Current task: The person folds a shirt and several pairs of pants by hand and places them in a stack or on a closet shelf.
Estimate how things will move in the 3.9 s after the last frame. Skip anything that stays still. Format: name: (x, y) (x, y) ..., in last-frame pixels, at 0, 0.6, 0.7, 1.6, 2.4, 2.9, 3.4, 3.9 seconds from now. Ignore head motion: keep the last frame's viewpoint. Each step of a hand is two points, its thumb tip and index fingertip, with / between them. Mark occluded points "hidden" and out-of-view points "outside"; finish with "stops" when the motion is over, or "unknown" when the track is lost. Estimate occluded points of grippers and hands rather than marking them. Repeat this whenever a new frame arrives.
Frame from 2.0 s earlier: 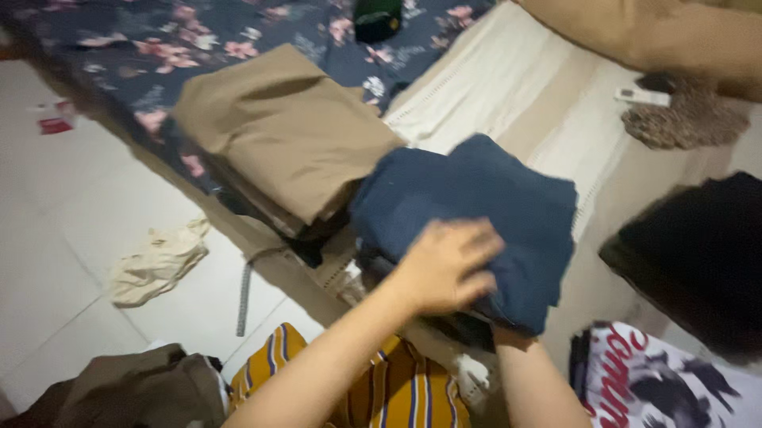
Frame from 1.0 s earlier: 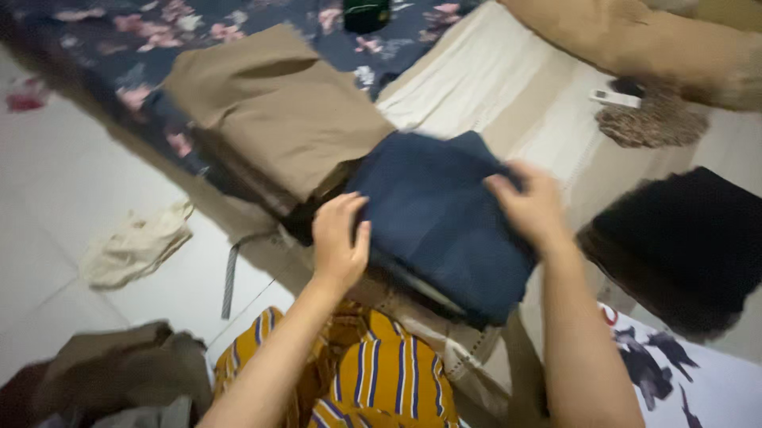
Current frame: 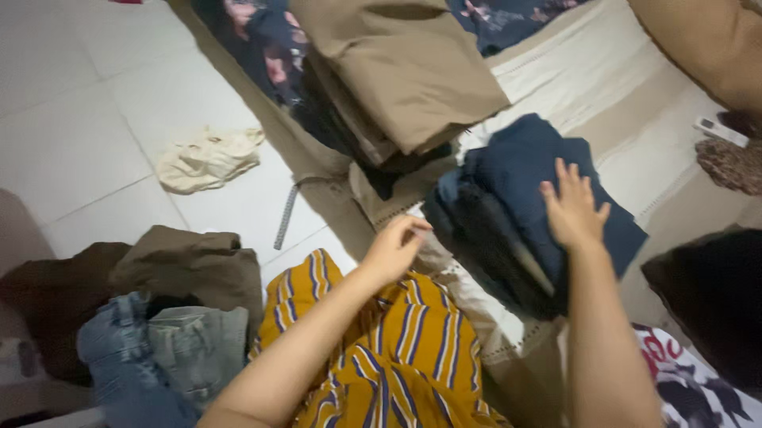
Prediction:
blue denim shorts: (123, 363) (123, 363) (123, 363) outside (349, 286) (353, 307) (361, 310) (348, 322)
left hand: (422, 237)/(425, 227) (379, 275)/(383, 263) (338, 289)/(342, 275) outside (278, 278)/(284, 258) (341, 333)/(297, 280) (286, 295)/(278, 294) (336, 403)/(285, 409)
right hand: (544, 184)/(562, 161) (520, 199)/(539, 172) (510, 224)/(534, 191) (302, 332)/(293, 311) (399, 305)/(403, 280) (376, 305)/(396, 270) (426, 276)/(407, 274) (435, 357)/(429, 378)

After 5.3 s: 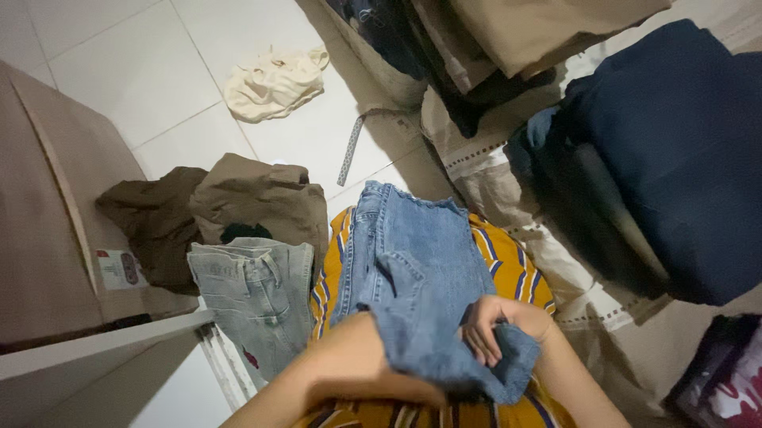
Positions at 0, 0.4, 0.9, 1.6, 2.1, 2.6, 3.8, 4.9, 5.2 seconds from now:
blue denim shorts: (423, 285) (424, 288) (436, 298) (437, 271) (417, 285) (408, 293) outside hidden hidden
left hand: (421, 388)/(425, 343) (306, 292)/(328, 287) (350, 377)/(388, 336) (360, 300)/(362, 278) (385, 261)/(375, 218) (363, 264)/(331, 251) (690, 71)/(670, 42) (242, 349)/(259, 352) (232, 345)/(249, 344)
right hand: (503, 341)/(501, 357) (528, 369)/(513, 375) (528, 390)/(532, 396) (510, 297)/(517, 282) (457, 256)/(477, 208) (468, 301)/(494, 284) outside (294, 315)/(296, 285) (294, 317)/(295, 284)

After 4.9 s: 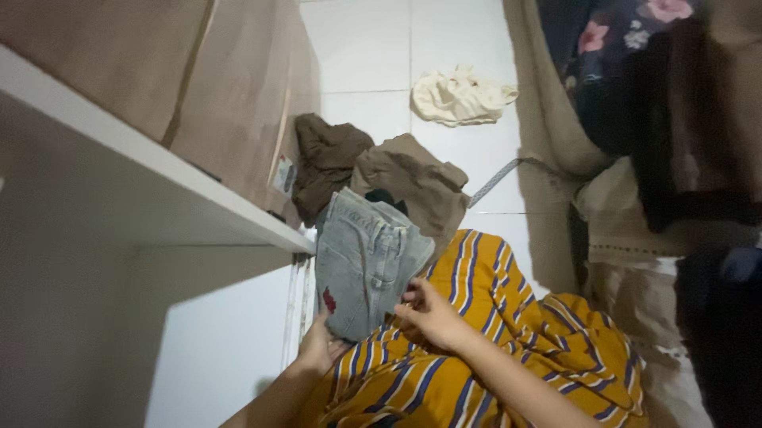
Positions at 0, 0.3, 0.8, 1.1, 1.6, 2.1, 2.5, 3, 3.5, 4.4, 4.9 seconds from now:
grey jeans with AC/DC patch: (367, 264) (365, 265) (422, 248) (564, 290) (560, 329) (566, 371) (612, 384) (569, 364) outside outside outside
left hand: (330, 305)/(334, 315) (328, 296)/(331, 303) (393, 279)/(414, 258) (477, 382)/(488, 366) (462, 318)/(459, 287) (448, 376)/(459, 339) (575, 315)/(573, 283) (500, 301)/(484, 308) (578, 301)/(581, 310) outside outside
right hand: (398, 308)/(408, 284) (401, 310)/(410, 283) (476, 274)/(477, 251) (618, 343)/(651, 295) (576, 399)/(600, 385) outside (595, 317)/(624, 284) (585, 391)/(607, 404) outside/(685, 416) outside outside

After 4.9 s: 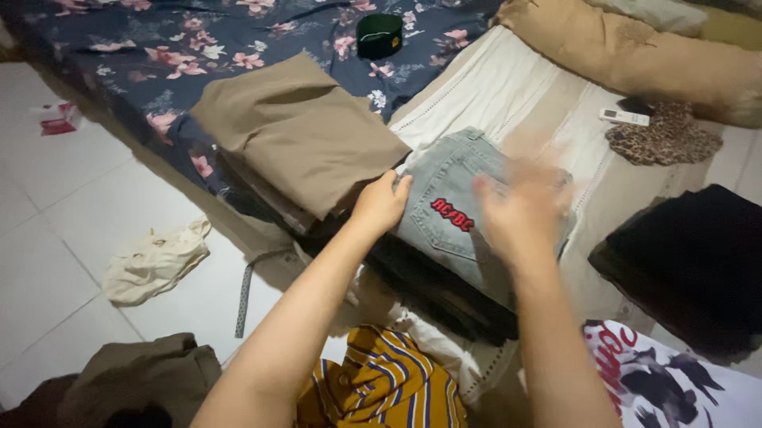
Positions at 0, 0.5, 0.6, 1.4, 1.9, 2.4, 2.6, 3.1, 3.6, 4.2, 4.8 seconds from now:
black underwear: (133, 420) (133, 420) (133, 420) (152, 412) (264, 350) (322, 409) (328, 408) (292, 359) (265, 374) (251, 385) (275, 327)
left hand: (410, 179)/(398, 183) (280, 365)/(283, 353) (210, 414)/(211, 401) (110, 427)/(114, 409) (205, 366)/(230, 351) (292, 414)/(306, 374) (270, 407)/(277, 387) (220, 339)/(199, 324) (110, 419)/outside outside (237, 365)/(258, 327)
right hand: (479, 185)/(514, 158) (469, 205)/(472, 195) (434, 223)/(443, 206) (252, 422)/(249, 386) (306, 350)/(304, 333) (330, 406)/(319, 381) (350, 414)/(352, 387) (386, 350)/(399, 308) (417, 329)/(435, 309) (395, 327)/(404, 295) (295, 334)/(313, 276)

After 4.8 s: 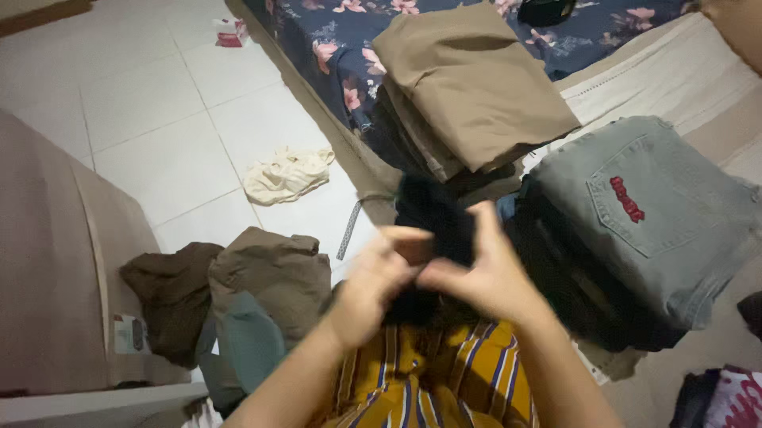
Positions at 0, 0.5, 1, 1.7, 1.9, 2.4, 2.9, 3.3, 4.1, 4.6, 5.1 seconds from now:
black underwear: (429, 244) (429, 290) (434, 271) (418, 303) (413, 307) (476, 300) (466, 311) (558, 384) outside outside hidden
left hand: (400, 263)/(420, 239) (425, 274)/(424, 246) (334, 271)/(359, 267) (359, 284)/(343, 274) (362, 300)/(338, 292) (435, 307)/(453, 302) (444, 308)/(451, 310) (503, 392)/(523, 368) outside (595, 416)/(604, 419) (399, 302)/(401, 296)
right hand: (437, 257)/(462, 211) (444, 294)/(432, 247) (523, 323)/(518, 292) (475, 281)/(491, 261) (420, 318)/(428, 273) (439, 316)/(449, 295) (500, 304)/(486, 307) (596, 421)/(572, 389) outside outside (541, 355)/(552, 333)

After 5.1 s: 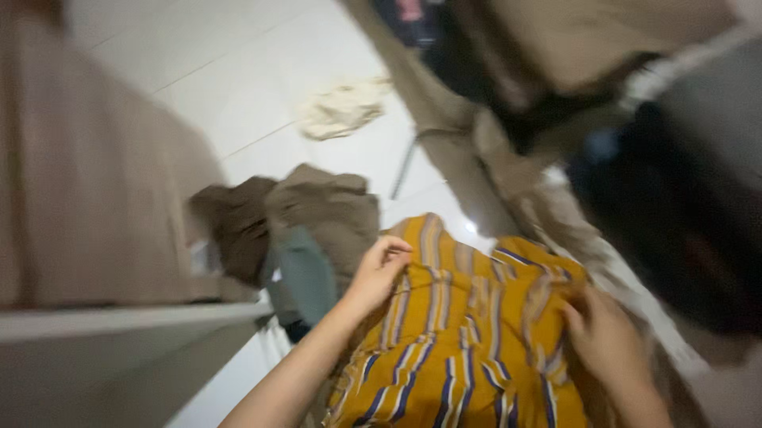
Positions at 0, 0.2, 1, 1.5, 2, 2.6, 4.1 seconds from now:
grey-green bucket hat: (304, 276) (266, 263) (293, 250) (306, 225) (384, 173) (413, 187) (302, 204)
blue underwear with red-lettered waistband: hidden (319, 350) (319, 350) (312, 339) (311, 351) (272, 322) (341, 262)
left hand: (408, 257)/(409, 250) (304, 265)/(287, 260) (271, 277)/(274, 259) (319, 340)/(284, 328) (310, 343)/(310, 334) (238, 314)/(262, 285) (295, 230)/(302, 233)
right hand: (568, 306)/(582, 282) (385, 250)/(377, 238) (321, 253)/(331, 244) (337, 229)/(334, 201) (409, 184)/(408, 154) (428, 189)/(433, 165) (416, 262)/(388, 247)

